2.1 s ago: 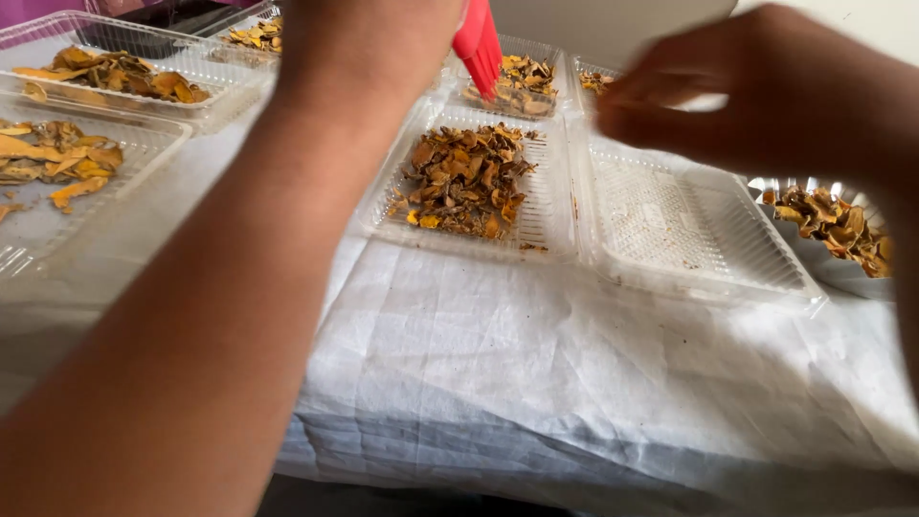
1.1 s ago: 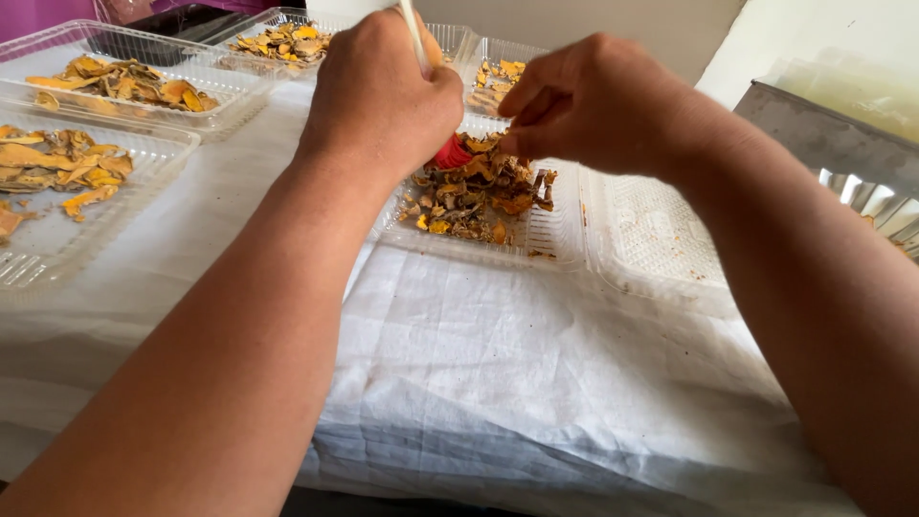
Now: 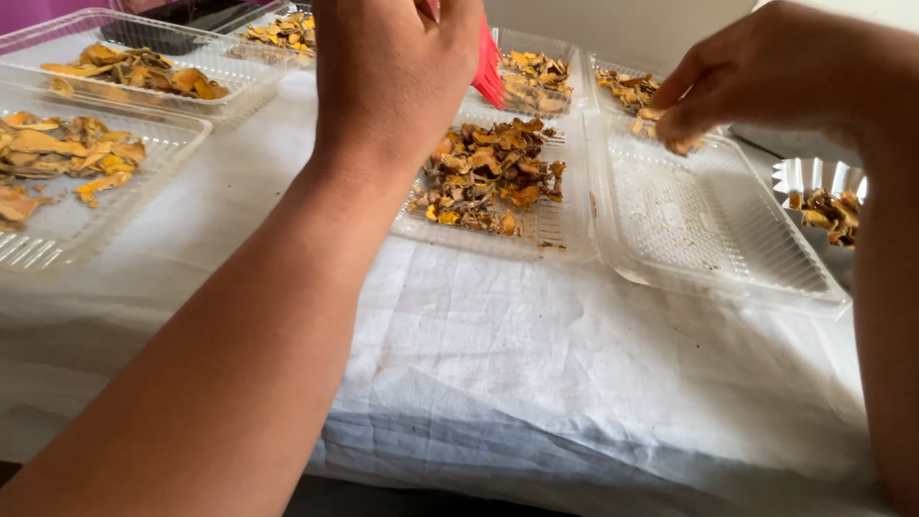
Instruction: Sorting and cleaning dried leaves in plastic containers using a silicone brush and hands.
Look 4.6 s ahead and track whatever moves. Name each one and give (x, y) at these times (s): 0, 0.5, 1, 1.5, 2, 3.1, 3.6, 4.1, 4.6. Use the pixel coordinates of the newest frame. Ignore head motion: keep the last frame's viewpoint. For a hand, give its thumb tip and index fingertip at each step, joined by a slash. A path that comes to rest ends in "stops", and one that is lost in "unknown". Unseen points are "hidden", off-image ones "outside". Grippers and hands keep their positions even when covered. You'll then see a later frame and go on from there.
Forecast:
red silicone brush with clear handle: (519, 63) (523, 69) (527, 74) (541, 48) (510, 63) (520, 88) (499, 69) (508, 59) (567, 53)
thin brown dried leaf pieces: hidden (514, 182) (550, 103) (571, 101) (664, 195) (664, 195) (664, 195) hidden hidden
oval orange dried leaf: hidden hidden hidden hidden hidden (578, 59) (669, 181) stops
dark dried leaf piece: hidden hidden hidden hidden hidden hidden hidden (545, 126) (590, 62)
right hand: (663, 124)/(655, 111) (527, 186)/(525, 187) (557, 105)/(554, 105) (568, 84)/(565, 88) (648, 116)/(675, 124) (602, 43)/(579, 59) (563, 152)/(557, 150) (551, 126)/(546, 122) (599, 61)/(579, 56)

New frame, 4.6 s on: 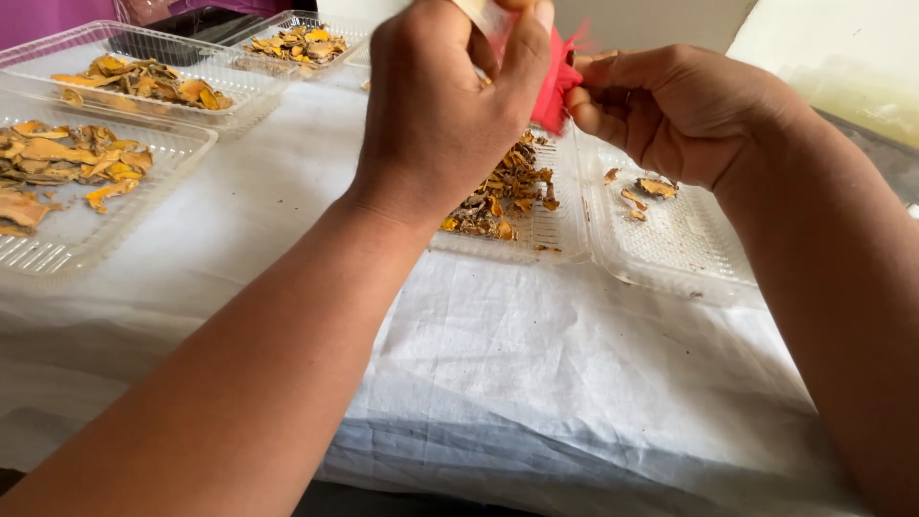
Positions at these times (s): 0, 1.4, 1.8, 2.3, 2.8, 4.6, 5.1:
red silicone brush with clear handle: (551, 66) (505, 69) (530, 45) (503, 82) (505, 79) (502, 79) (537, 63)
dark dried leaf piece: (574, 75) (670, 212) (670, 212) (670, 212) (670, 212) hidden hidden
small orange dried leaf piece: hidden (523, 148) (556, 88) hidden hidden hidden hidden
left hand: (526, 9)/(504, 60) outside/(427, 52) outside/(467, 56) outside/(451, 43) outside/(438, 62) (457, 2)/(427, 52) outside/(443, 71)
right hand: (585, 73)/(567, 69) (528, 142)/(525, 134) (571, 94)/(553, 102) (610, 116)/(631, 122) (544, 188)/(526, 189) (496, 194)/(491, 181) (543, 104)/(540, 128)

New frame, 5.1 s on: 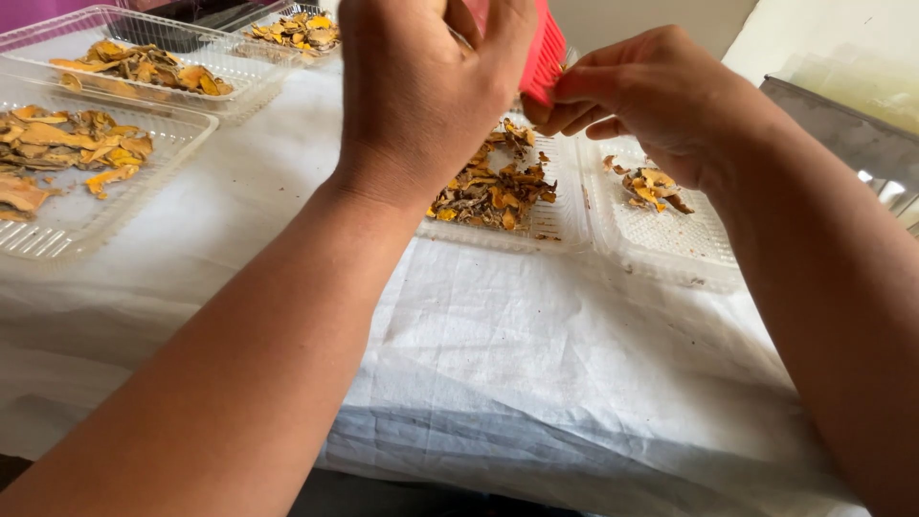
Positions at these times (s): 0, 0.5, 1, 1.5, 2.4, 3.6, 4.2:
red silicone brush with clear handle: (543, 43) (508, 86) (462, 84) (448, 65) (504, 70) outside (410, 13)
dried leaf with stem: (538, 103) (563, 83) hidden hidden hidden hidden hidden
small dried leaf pieces: hidden hidden hidden (505, 178) (531, 74) hidden hidden
left hand: outside/(446, 51) (488, 6)/(474, 26) (464, 74)/(452, 102) (451, 29)/(457, 57) (500, 13)/(492, 50) outside outside/(459, 22)
right hand: (548, 89)/(544, 114) (573, 80)/(565, 96) (600, 127)/(630, 144) (515, 188)/(516, 182) (533, 89)/(528, 100) (542, 161)/(487, 121) (519, 123)/(514, 125)

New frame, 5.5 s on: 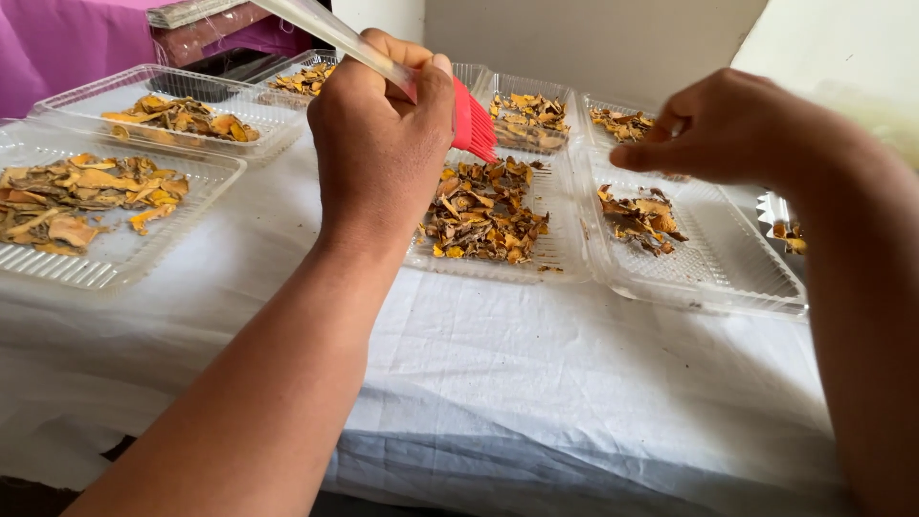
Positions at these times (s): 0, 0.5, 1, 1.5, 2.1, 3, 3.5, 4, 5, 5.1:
red silicone brush with clear handle: (402, 80) (401, 77) (418, 74) (416, 82) (398, 79) (460, 105) (400, 77) (396, 75) (444, 100) (418, 85)
long brown dried leaf piece: hidden (500, 197) (537, 141) (609, 193) hidden hidden hidden hidden hidden hidden
small orange dried leaf piece: hidden hidden hidden hidden (481, 201) (542, 122) hidden hidden hidden hidden
yellow-brown dried leaf piece: hidden hidden hidden hidden hidden hidden hidden (482, 200) (533, 153) (525, 145)
left hand: (436, 65)/(436, 79) (436, 62)/(436, 76) (461, 61)/(456, 74) (448, 81)/(449, 98) (426, 74)/(425, 89) (492, 110)/(479, 135) (432, 62)/(430, 80) (428, 65)/(428, 77) (475, 108)/(482, 122) (449, 81)/(457, 94)
right hand: (619, 159)/(670, 170) (514, 193)/(516, 202) (552, 132)/(538, 141) (616, 180)/(623, 187) (479, 213)/(491, 213) (544, 129)/(539, 133) (558, 143)/(562, 145) (490, 212)/(495, 213) (528, 156)/(536, 172) (533, 146)/(538, 151)

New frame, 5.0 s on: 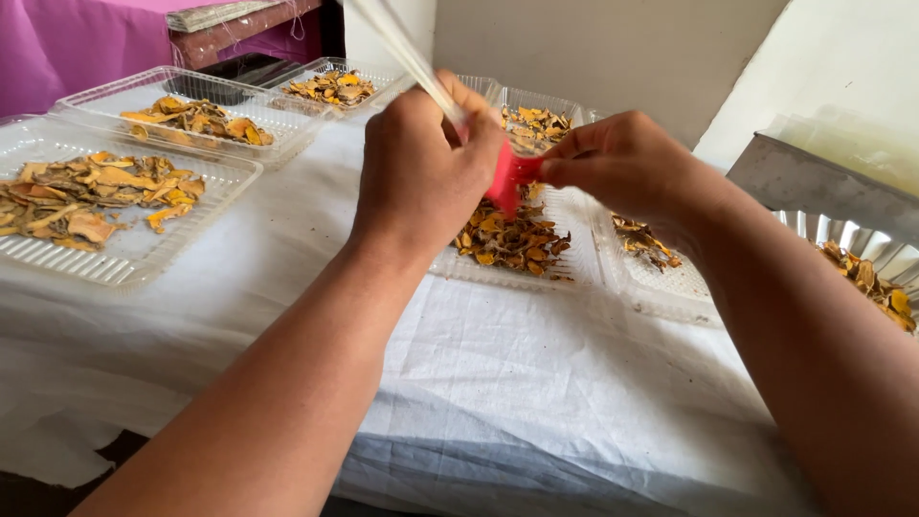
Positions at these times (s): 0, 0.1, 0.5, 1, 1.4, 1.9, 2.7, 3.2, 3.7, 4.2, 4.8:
red silicone brush with clear handle: (454, 115) (430, 100) (421, 95) (425, 100) (423, 100) (428, 100) (419, 91) (416, 89) (418, 90) (421, 94) (450, 103)
yellow-brown dried leaf piece: (537, 168) (530, 160) (593, 134) hidden hidden hidden hidden hidden hidden hidden hidden
curled brown dried leaf: hidden hidden hidden hidden (493, 225) (528, 175) (521, 163) hidden hidden hidden hidden
brown dried leaf pieces: hidden hidden hidden hidden hidden hidden hidden hidden (535, 245) (538, 210) (545, 171)
left hand: (484, 124)/(490, 137) (459, 97)/(467, 109) (451, 100)/(456, 111) (452, 99)/(455, 117) (454, 101)/(452, 118) (455, 97)/(462, 111) (455, 85)/(452, 104) (450, 82)/(447, 102) (451, 82)/(449, 98) (455, 82)/(453, 102) (485, 102)/(482, 117)
right hand: (533, 170)/(540, 187) (538, 161)/(542, 166) (602, 129)/(602, 135) (502, 230)/(518, 206) (507, 239)/(508, 242) (538, 175)/(536, 179) (532, 163)/(522, 167) (664, 187)/(677, 205) (531, 268)/(541, 234) (536, 204)/(536, 210) (541, 181)/(524, 177)

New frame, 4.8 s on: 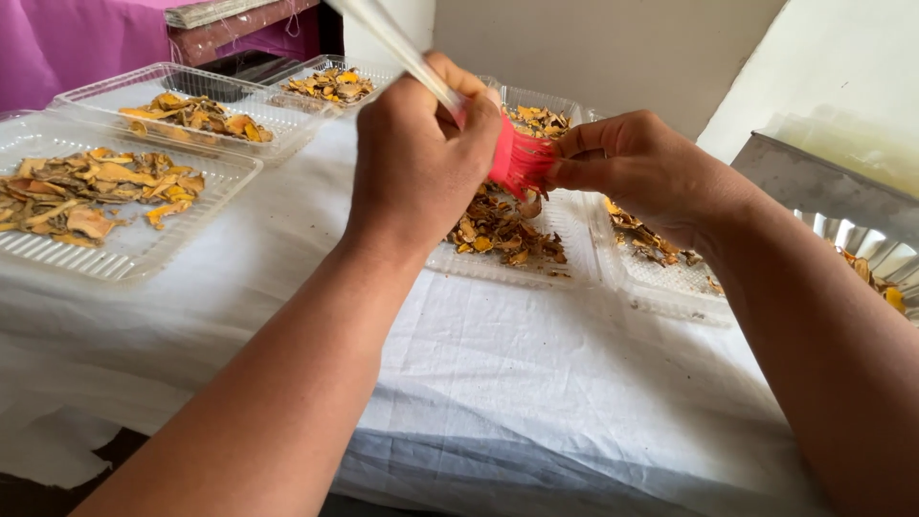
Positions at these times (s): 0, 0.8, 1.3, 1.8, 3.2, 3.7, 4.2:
red silicone brush with clear handle: (451, 101) (435, 97) (429, 95) (443, 93) (419, 88) (419, 89) (457, 107)
brown dried leaf pieces: (546, 169) (617, 207) hidden hidden hidden hidden hidden
small dried leaf pieces: hidden hidden hidden hidden hidden (500, 217) (551, 141)
left hand: (487, 100)/(484, 115) (459, 100)/(465, 116) (458, 89)/(456, 105) (482, 83)/(472, 102) (449, 73)/(446, 90) (449, 78)/(444, 91) (486, 97)/(486, 113)
right hand: (541, 179)/(524, 175) (620, 209)/(642, 213) (501, 241)/(494, 209) (517, 187)/(520, 184) (560, 178)/(526, 167) (529, 218)/(503, 229) (556, 146)/(567, 128)

